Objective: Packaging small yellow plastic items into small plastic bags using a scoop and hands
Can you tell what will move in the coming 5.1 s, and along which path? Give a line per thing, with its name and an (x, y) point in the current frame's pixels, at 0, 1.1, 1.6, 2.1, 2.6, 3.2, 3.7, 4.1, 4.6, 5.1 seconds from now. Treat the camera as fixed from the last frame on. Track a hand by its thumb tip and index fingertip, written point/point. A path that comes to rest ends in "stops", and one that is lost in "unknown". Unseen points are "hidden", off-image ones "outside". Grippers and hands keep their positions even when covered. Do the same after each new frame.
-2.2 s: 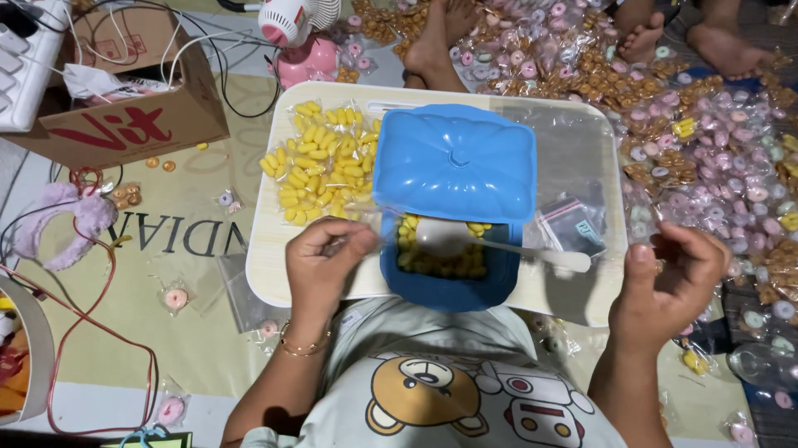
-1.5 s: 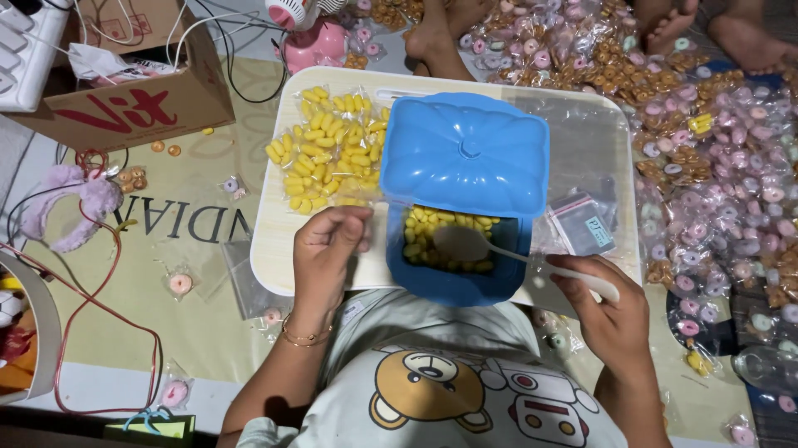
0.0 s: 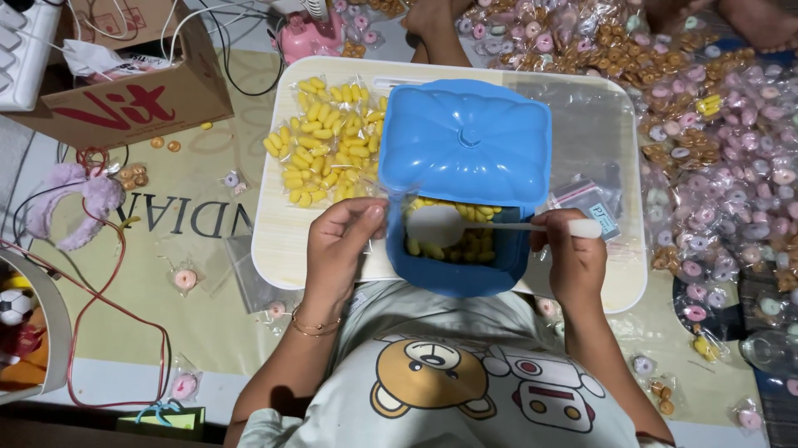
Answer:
white plastic spoon: (493, 225) (590, 212) (582, 225) (588, 228) (572, 231) (484, 226) (492, 229) (492, 234) (479, 238) (480, 229)
small clear plastic bag: (397, 212) (445, 204) (436, 210) (440, 216) (426, 216) (420, 187) (431, 192) stops
yellow plastic capsule: hidden (456, 208) (452, 213) (448, 219) (418, 219) hidden hidden hidden hidden hidden
left hand: (379, 209)/(383, 199) (453, 224)/(449, 197) (442, 226)/(434, 191) (451, 227)/(448, 194) (432, 226)/(438, 198) (388, 205)/(393, 176) (395, 210)/(402, 183) stops
right hand: (557, 215)/(535, 223) (729, 267)/(696, 254) (720, 278)/(681, 262) (729, 278)/(689, 264) (695, 262)/(663, 248) (518, 250)/(510, 246) (536, 238)/(521, 244) (532, 236)/(512, 248) (508, 264)/(495, 264) (514, 241)/(499, 247)

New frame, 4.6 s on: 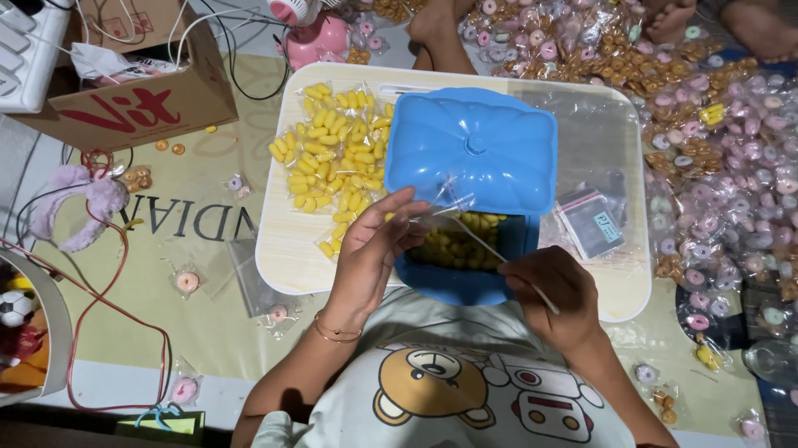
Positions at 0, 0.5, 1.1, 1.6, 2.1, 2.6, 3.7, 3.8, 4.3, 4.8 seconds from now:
white plastic spoon: (486, 246) (487, 238) (504, 235) (548, 238) (583, 239) (589, 250) (597, 254) (596, 254) (495, 241) (498, 239)
small clear plastic bag: (436, 204) (435, 204) (432, 208) (422, 196) (451, 220) (435, 224) (429, 223) (410, 204) (424, 211) (425, 213)
yellow plastic capsule: hidden hidden hidden (454, 253) (455, 220) (444, 223) (406, 226) (386, 215) (403, 221) (402, 224)
left hand: (404, 218)/(409, 190) (403, 219)/(408, 191) (398, 219)/(404, 191) (403, 216)/(404, 185) (437, 224)/(449, 201) (454, 247)/(452, 204) (399, 219)/(408, 202) (376, 209)/(386, 188) (394, 225)/(400, 194) (393, 224)/(401, 195)
right hand: (514, 273)/(501, 272) (521, 250)/(505, 256) (558, 226)/(536, 237) (638, 223)/(628, 232) (681, 291)/(646, 281) (710, 281)/(682, 277) (725, 293)/(687, 284) (712, 292)/(675, 282) (526, 257)/(518, 259) (542, 240)/(530, 248)

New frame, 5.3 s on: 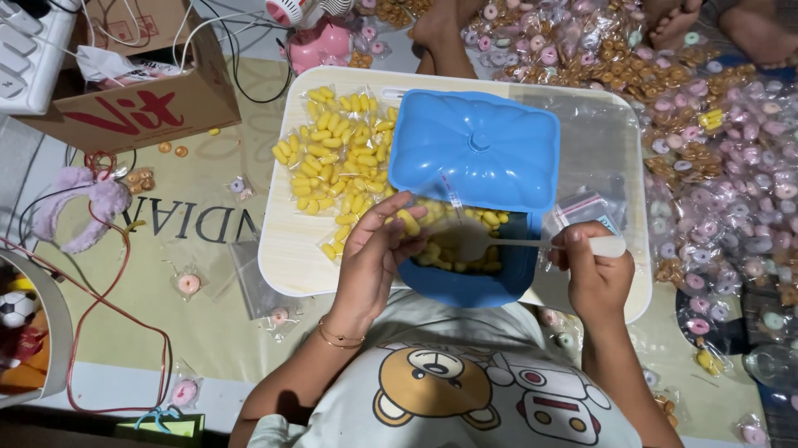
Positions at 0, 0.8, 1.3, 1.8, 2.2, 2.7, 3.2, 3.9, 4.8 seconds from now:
white plastic spoon: (521, 243) (521, 255) (502, 240) (511, 242) (630, 224) (602, 248) (591, 267) (603, 279) (628, 259)
small clear plastic bag: (428, 209) (428, 211) (431, 212) (431, 209) (456, 207) (462, 217) (450, 221) (449, 232) (427, 223)
yellow plastic capsule: (408, 221) (408, 222) (408, 223) (410, 221) (434, 223) (453, 229) hidden hidden hidden
yellow plastic capsule: hidden hidden hidden hidden (513, 205) (487, 199) (447, 215) (443, 227) (396, 221)
left hand: (399, 222)/(405, 196) (398, 225)/(405, 198) (400, 224)/(406, 198) (401, 222)/(406, 194) (428, 226)/(433, 196) (462, 243)/(454, 197) (447, 229)/(446, 204) (460, 244)/(456, 211) (410, 225)/(419, 199)
right hand: (573, 227)/(555, 244) (577, 257)/(566, 265) (531, 243)/(528, 255) (580, 225)/(562, 239) (776, 230)/(739, 245) (688, 290)/(659, 288) (674, 346)/(650, 317) (721, 369)/(670, 332) (785, 328)/(736, 313)

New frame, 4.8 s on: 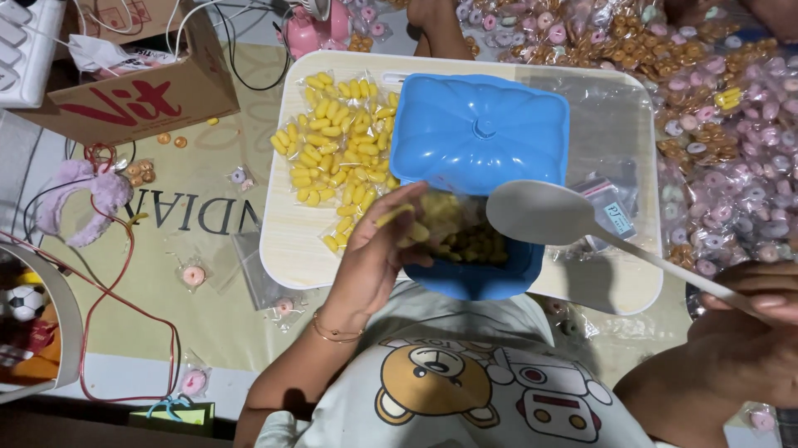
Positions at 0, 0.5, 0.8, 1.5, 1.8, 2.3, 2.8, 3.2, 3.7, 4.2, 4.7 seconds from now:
white plastic spoon: (636, 251) (508, 242) (498, 234) (526, 228) (549, 231) (635, 216) (645, 218) (618, 232) (610, 245) (603, 257) (601, 269)
small clear plastic bag: (426, 217) (409, 189) (415, 193) (419, 190) (422, 193) (445, 208) (448, 204) (458, 214) (452, 217) (444, 227) (421, 197)
yellow plastic capsule: (394, 215) (384, 190) (385, 195) (391, 197) (393, 198) (419, 209) (417, 205) (431, 211) (429, 212) (427, 221) (389, 203)
yellow plastic capsule: hidden hidden hidden hidden (459, 246) (509, 219) (527, 216) (498, 206) (469, 224) (457, 235) (418, 209)
left hand: (409, 219)/(418, 191) (388, 213)/(391, 177) (401, 217)/(396, 183) (409, 218)/(399, 182) (411, 217)/(403, 181) (439, 238)/(427, 190) (437, 232)/(424, 188) (445, 236)/(439, 192) (441, 235)/(440, 195) (441, 235)/(442, 203) (400, 215)/(405, 183)
right hand: outside/(749, 307) (553, 277)/(542, 265) (532, 263)/(523, 249) (592, 206)/(571, 227) (626, 209)/(608, 223) (787, 206)/(769, 221) outside/(756, 237) (724, 268)/(691, 271) (733, 315)/(680, 290) (727, 300)/(680, 288) (715, 316)/(663, 296)

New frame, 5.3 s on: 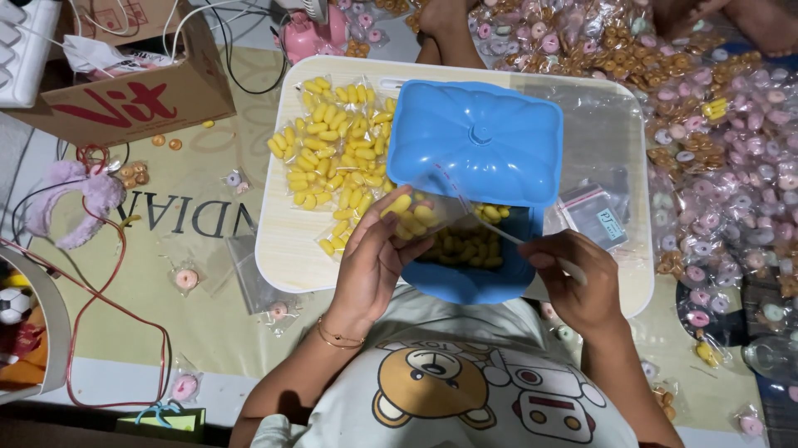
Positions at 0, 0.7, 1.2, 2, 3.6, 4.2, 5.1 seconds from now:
white plastic spoon: (501, 233) (519, 241) (515, 227) (558, 235) (661, 258) (516, 234) (516, 234)
small clear plastic bag: (424, 205) (426, 204) (428, 206) (428, 198) (395, 175) (395, 191) (492, 226)
yellow plastic capsule: (395, 207) (398, 205) (399, 206) (400, 199) (369, 190) hidden hidden
yellow plastic capsule: hidden hidden hidden (473, 241) (392, 170) (390, 187) hidden
left hand: (390, 217)/(404, 188) (387, 216)/(405, 188) (388, 217)/(405, 190) (392, 211)/(406, 182) (385, 210)/(384, 155) (378, 218)/(392, 178) (481, 233)/(476, 203)
right hand: (536, 245)/(527, 255) (552, 254)/(539, 262) (559, 212)/(540, 234) (637, 204)/(611, 226) outside/(740, 323) (630, 252)/(617, 220) (523, 221)/(524, 214)

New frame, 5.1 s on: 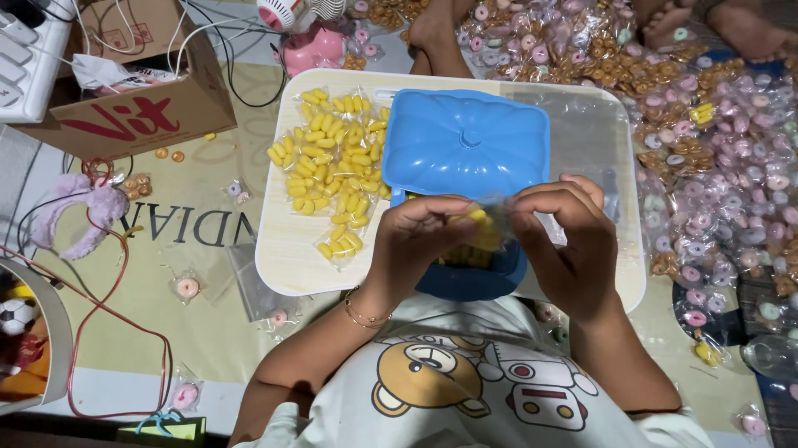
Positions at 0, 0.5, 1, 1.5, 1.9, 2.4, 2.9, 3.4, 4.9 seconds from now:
small clear plastic bag: (484, 224) (482, 233) (479, 234) (474, 233) (471, 236) (473, 248) (475, 228) (456, 235) (459, 250)
thin adhesive backing strip: hidden hidden hidden hidden hidden hidden (540, 196) (792, 243) hidden
left hand: (474, 232)/(469, 203) (476, 234)/(478, 210) (464, 221)/(473, 201) (461, 213)/(468, 200) (464, 215)/(472, 193) (472, 228)/(451, 255) (449, 217)/(465, 207) (424, 220)/(436, 207) (429, 235)/(441, 222)
right hand: (512, 217)/(514, 211) (502, 221)/(500, 214) (503, 216)/(499, 209) (510, 207)/(510, 202) (490, 219)/(493, 204) (489, 206)/(491, 219) (543, 187)/(551, 189) (793, 258)/(796, 227) (639, 229)/(638, 221)

